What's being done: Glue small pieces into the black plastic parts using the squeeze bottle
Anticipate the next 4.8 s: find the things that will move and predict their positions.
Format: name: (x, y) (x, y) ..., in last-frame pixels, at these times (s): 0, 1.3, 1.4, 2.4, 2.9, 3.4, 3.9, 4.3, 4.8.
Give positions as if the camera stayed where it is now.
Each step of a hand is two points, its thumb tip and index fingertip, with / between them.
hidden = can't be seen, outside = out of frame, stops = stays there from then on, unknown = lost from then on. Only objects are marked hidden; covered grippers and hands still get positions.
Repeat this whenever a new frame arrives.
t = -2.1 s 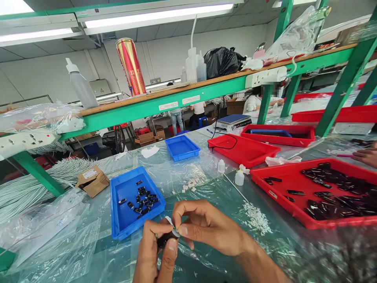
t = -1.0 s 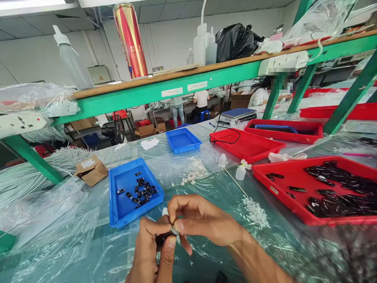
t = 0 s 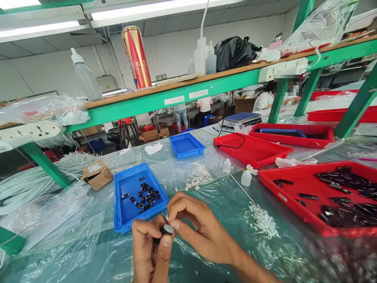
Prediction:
black plastic part: (163, 233) (167, 257) (167, 259) (167, 262) (167, 266) (154, 261) (140, 197) hidden hidden
black plastic part: hidden hidden hidden hidden hidden outside outside outside (189, 280)
small gray oval piece: (168, 229) (178, 255) (179, 256) (179, 256) (179, 259) hidden hidden hidden hidden
left hand: (163, 232)/(148, 236) (171, 252)/(158, 249) (172, 254)/(157, 252) unknown
right hand: (169, 228)/(169, 228) (181, 268)/(181, 254) (182, 270)/(181, 255) (180, 261)/(180, 249) (178, 267)/(181, 252) (189, 257)/(182, 235) (201, 229)/(202, 222) (197, 204)/(198, 204) (164, 204)/(164, 201)

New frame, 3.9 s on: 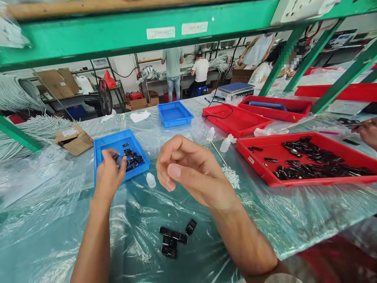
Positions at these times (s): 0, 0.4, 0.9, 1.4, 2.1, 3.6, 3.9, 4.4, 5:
translucent squeeze bottle: (151, 180) (151, 180) (151, 180) (151, 166) (181, 190) (187, 201) (192, 186) (191, 182) (187, 194)
black plastic part: (166, 232) (166, 232) (160, 220) (153, 209) (157, 199) (165, 203) (166, 203) (166, 201) (163, 203)
left hand: (126, 160)/(118, 153) (157, 194)/(159, 189) (168, 251)/(183, 233) (156, 210)/(165, 201) (159, 199)/(163, 195) (165, 202)/(169, 200) (166, 203)/(170, 201) (167, 203)/(169, 197) (165, 203)/(167, 202)
right hand: (162, 171)/(166, 165) (166, 152)/(167, 151) (142, 164)/(142, 163) (147, 170)/(151, 169) (181, 197)/(179, 189) (185, 208)/(178, 207) (188, 195)/(188, 187) (190, 188)/(189, 182) (183, 203)/(181, 196)

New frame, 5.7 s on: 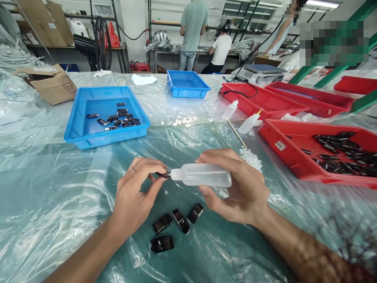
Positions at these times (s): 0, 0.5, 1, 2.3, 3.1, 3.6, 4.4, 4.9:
translucent squeeze bottle: (202, 175) (203, 180) (178, 159) stops
black plastic part: (163, 175) (162, 174) (156, 167) (156, 175) (165, 184) (166, 192) (168, 182) (156, 195)
left hand: (161, 173)/(168, 175) (163, 173)/(168, 174) (162, 171)/(161, 169) (157, 181)/(165, 178) (172, 182)/(169, 184) (176, 188)/(172, 196) (174, 182)/(168, 186) (173, 188)/(165, 191)
right hand: (200, 186)/(201, 156) (201, 187)/(199, 166) (177, 171)/(182, 155) (180, 112)/(183, 114) (174, 186)/(178, 186) (175, 192)/(176, 196) (187, 178)/(181, 177) (226, 157)/(229, 157)

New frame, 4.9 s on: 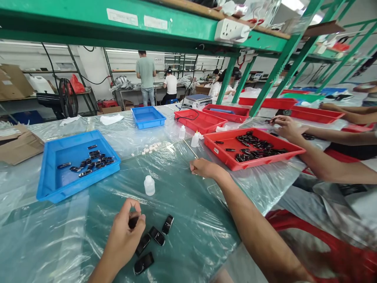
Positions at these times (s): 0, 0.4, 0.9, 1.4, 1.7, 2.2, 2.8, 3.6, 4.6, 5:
black plastic part: (133, 222) (141, 223) (144, 215) (145, 215) (145, 215) (147, 218) (149, 223) (84, 205) hidden hidden
black plastic part: (143, 244) (143, 244) (143, 244) (143, 244) (143, 244) (143, 244) (143, 244) (143, 244) (143, 244) (139, 234)
left hand: (145, 211)/(140, 216) (150, 212)/(144, 220) (146, 210)/(150, 215) (149, 210)/(153, 214) (148, 210)/(152, 215) (150, 214)/(155, 220) (153, 219)/(160, 222) (94, 193)/(92, 201) (141, 232)/(141, 237) (141, 237)/(150, 224)
right hand: (188, 172)/(190, 171) (181, 165)/(182, 166) (151, 205)/(155, 204) (150, 207)/(151, 209) (152, 207)/(150, 211) (156, 212)/(148, 214) (160, 217)/(144, 219) (161, 186)/(154, 173) (152, 193)/(150, 182) (156, 195)/(154, 184)

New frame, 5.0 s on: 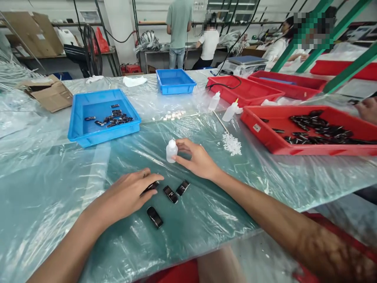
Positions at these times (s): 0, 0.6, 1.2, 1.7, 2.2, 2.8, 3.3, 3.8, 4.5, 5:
translucent squeeze bottle: (171, 151) (171, 152) (169, 159) (170, 160) (175, 159) (178, 161) (178, 161) (184, 152) (181, 166) (181, 167)
black plastic part: (151, 186) (144, 161) (144, 159) (140, 159) (147, 162) (149, 163) (149, 163) (150, 161) (149, 164) (151, 166)
left hand: (153, 189)/(163, 180) (150, 163)/(146, 160) (145, 162)/(152, 158) (145, 162)/(150, 157) (148, 163)/(152, 159) (149, 164)/(154, 160) (150, 165)/(153, 161) (144, 161)/(152, 154) (150, 167)/(155, 164) (151, 167)/(157, 166)
right hand: (172, 156)/(171, 146) (169, 159)/(162, 149) (168, 167)/(158, 154) (167, 168)/(167, 156) (171, 171)/(167, 154) (174, 173)/(168, 151) (174, 173)/(168, 153) (177, 157)/(179, 147) (176, 173)/(172, 162) (176, 173)/(169, 161)

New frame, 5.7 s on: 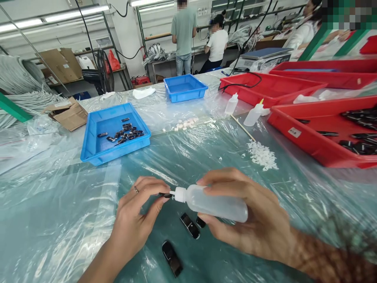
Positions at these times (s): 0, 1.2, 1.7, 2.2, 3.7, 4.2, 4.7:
translucent squeeze bottle: (212, 203) (189, 165) stops
black plastic part: (166, 195) hidden (124, 179) (97, 173) (109, 103) (112, 81) (95, 74)
right hand: (199, 209)/(203, 198) (192, 109)/(193, 99) (156, 97)/(161, 103) (95, 166)/(91, 170) (237, 117)/(237, 119) outside (104, 62)/(116, 57)

